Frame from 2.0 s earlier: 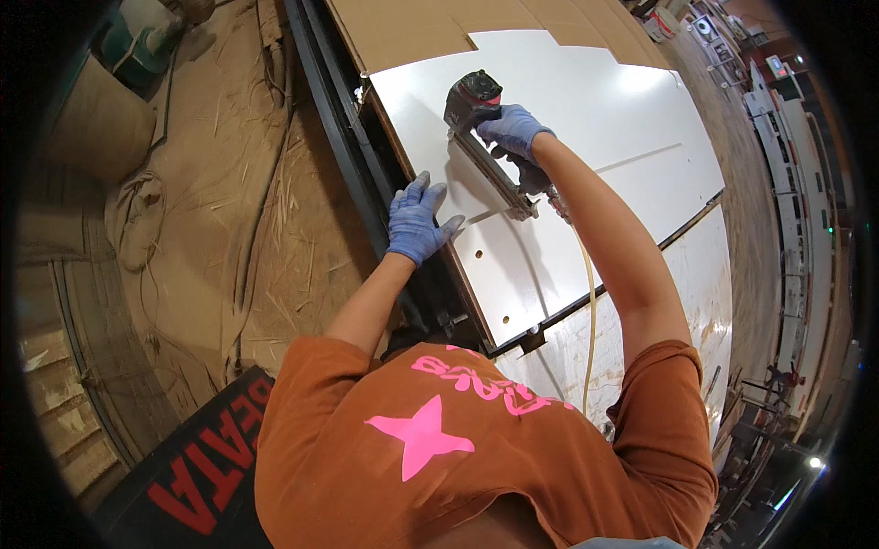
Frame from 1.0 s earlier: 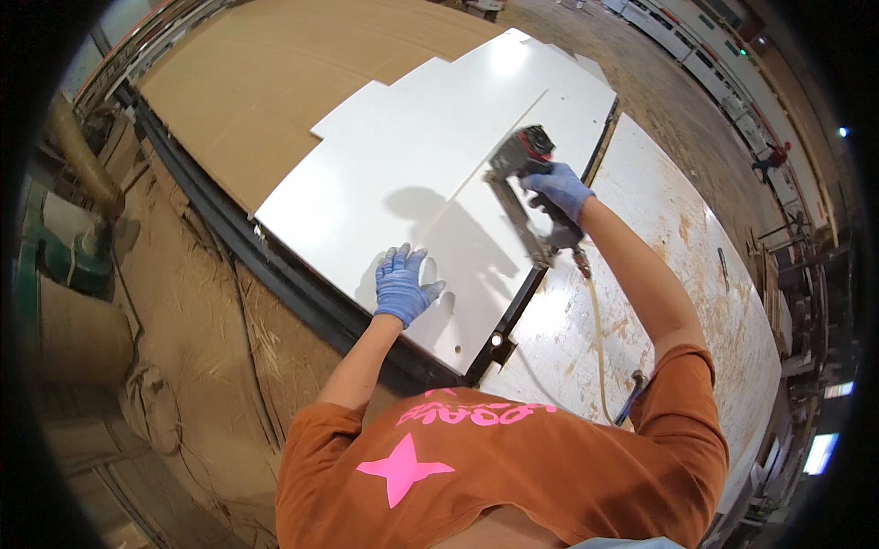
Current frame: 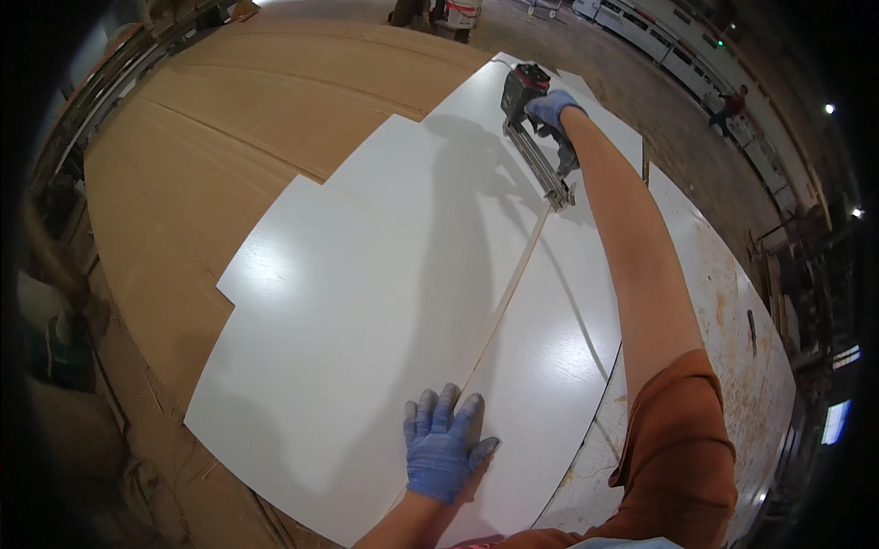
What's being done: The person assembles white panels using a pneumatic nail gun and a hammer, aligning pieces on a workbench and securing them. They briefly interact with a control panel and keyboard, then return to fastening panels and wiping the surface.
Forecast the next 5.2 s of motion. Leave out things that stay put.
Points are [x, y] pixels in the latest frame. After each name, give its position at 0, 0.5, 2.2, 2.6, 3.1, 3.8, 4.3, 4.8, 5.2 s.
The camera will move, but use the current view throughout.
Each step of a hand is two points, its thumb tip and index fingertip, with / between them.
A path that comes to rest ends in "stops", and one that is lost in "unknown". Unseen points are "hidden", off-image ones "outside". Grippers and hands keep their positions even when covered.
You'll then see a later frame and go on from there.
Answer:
pneumatic nail gun: [533, 126] [527, 129] [638, 249] [633, 206] [627, 195] [693, 350] [708, 450] stops
narrow white panel with holes: [556, 323] [556, 323] [556, 323] [556, 323] [556, 323] [556, 323] [531, 406] [662, 470] [692, 467]
yellow air hose: hidden hidden [733, 405] [724, 397] [724, 396] [725, 415] [752, 403] stops
left hand: [495, 443]/[473, 400] [493, 445]/[470, 407] [403, 467]/[392, 445] [381, 477]/[372, 456] [383, 479]/[374, 458] [400, 470]/[388, 447] [441, 474]/[426, 451] [591, 525]/[591, 498] [456, 506]/[444, 489]
right hand: [525, 113]/[533, 121] [515, 117]/[525, 126] [627, 241]/[625, 240] [620, 190]/[623, 194] [615, 187]/[618, 189] [693, 358]/[698, 348] [519, 513]/[512, 501] [631, 522]/[624, 514] [667, 512]/[687, 499]

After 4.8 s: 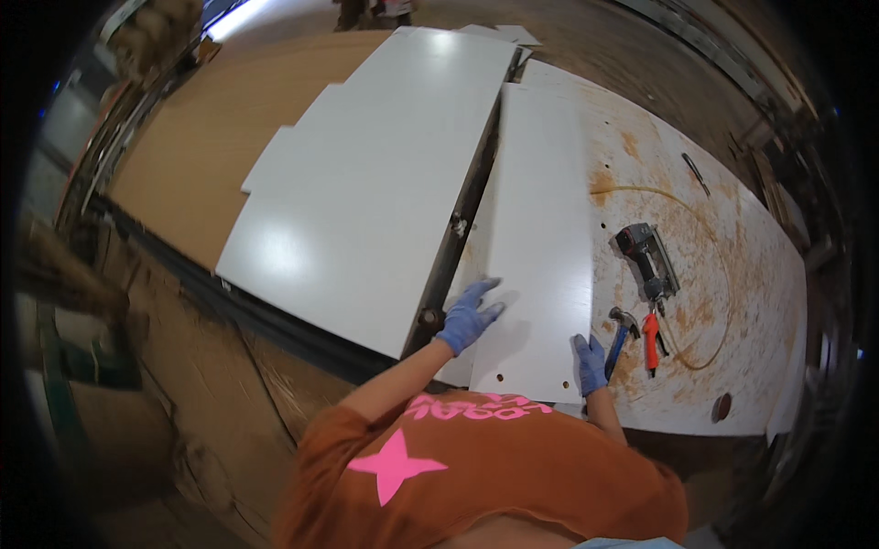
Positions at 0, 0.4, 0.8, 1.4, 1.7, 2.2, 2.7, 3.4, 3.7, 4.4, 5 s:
narrow white panel with holes: [541, 231] [619, 261] [567, 235] [567, 235] [567, 235] [575, 253] [668, 348] [734, 431] [752, 425] [783, 382] [794, 376]
round maroon sanding pad: [721, 408] [721, 408] [721, 408] [721, 408] [721, 408] [721, 408] [721, 408] [721, 408] [721, 408] [750, 401] [767, 396]
left hand: [503, 307]/[496, 280] [377, 283]/[366, 266] [235, 268]/[220, 267] [230, 255]/[226, 258] [222, 269]/[222, 270] [385, 281]/[374, 259] [603, 401]/[599, 366] [698, 441]/[699, 421] [715, 440]/[717, 427] [714, 420]/[722, 393] [758, 415]/[761, 398]
right hand: [577, 336]/[573, 334] [628, 335]/[651, 321] [417, 327]/[436, 290] [395, 329]/[419, 299] [460, 316]/[477, 286] [570, 318]/[569, 316] [654, 420]/[649, 410] [707, 484]/[703, 473] [718, 486]/[718, 481] [754, 433]/[756, 427] [763, 407]/[765, 400]

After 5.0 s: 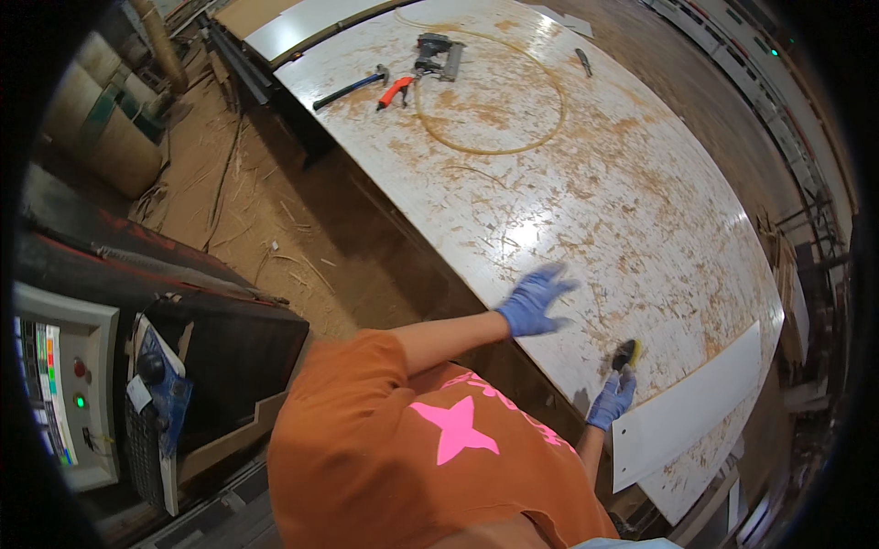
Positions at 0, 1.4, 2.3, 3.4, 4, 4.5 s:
blue-handled hammer: [352, 88] [400, 104] [429, 152] stops
yellow air hose: [543, 66] [565, 108] [625, 177] stops
white printed label sheet: [139, 394] [139, 394] [139, 394] [136, 446] [161, 484] [179, 482]
left hand: [567, 324]/[576, 283] [399, 130]/[396, 123] [371, 400]/[358, 393] [210, 483]/[199, 468] [167, 481]/[155, 473] [184, 485]/[173, 473]
right hand: [614, 373]/[624, 367] [580, 183]/[580, 184] [443, 232]/[438, 218] [139, 434]/[129, 419] [159, 355]/[143, 337] [160, 360]/[143, 351]

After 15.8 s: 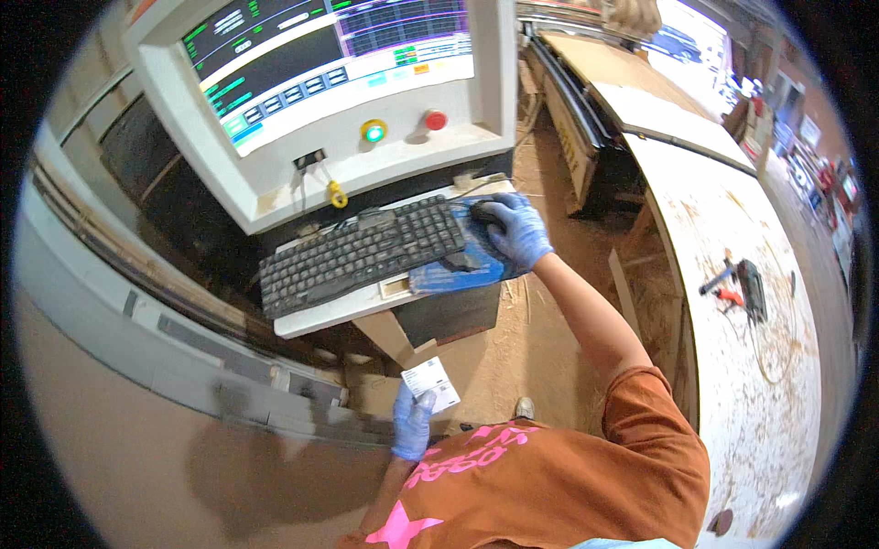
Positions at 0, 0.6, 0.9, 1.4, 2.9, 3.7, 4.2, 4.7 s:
white printed label sheet: [430, 386] [429, 386] [428, 389] [429, 387] [440, 383] [623, 310] [706, 271] [729, 294]
left hand: [431, 394]/[425, 376] [431, 395]/[424, 375] [429, 396]/[423, 376] [429, 395]/[423, 375] [438, 390]/[434, 372] [623, 315]/[617, 288] [703, 275]/[703, 257] [726, 292]/[729, 283]
right hand: [493, 226]/[485, 210] [494, 224]/[483, 208] [488, 225]/[480, 211] [491, 226]/[481, 209] [486, 228]/[479, 210] [671, 388]/[677, 379] [690, 391]/[697, 387] [726, 329]/[731, 328]

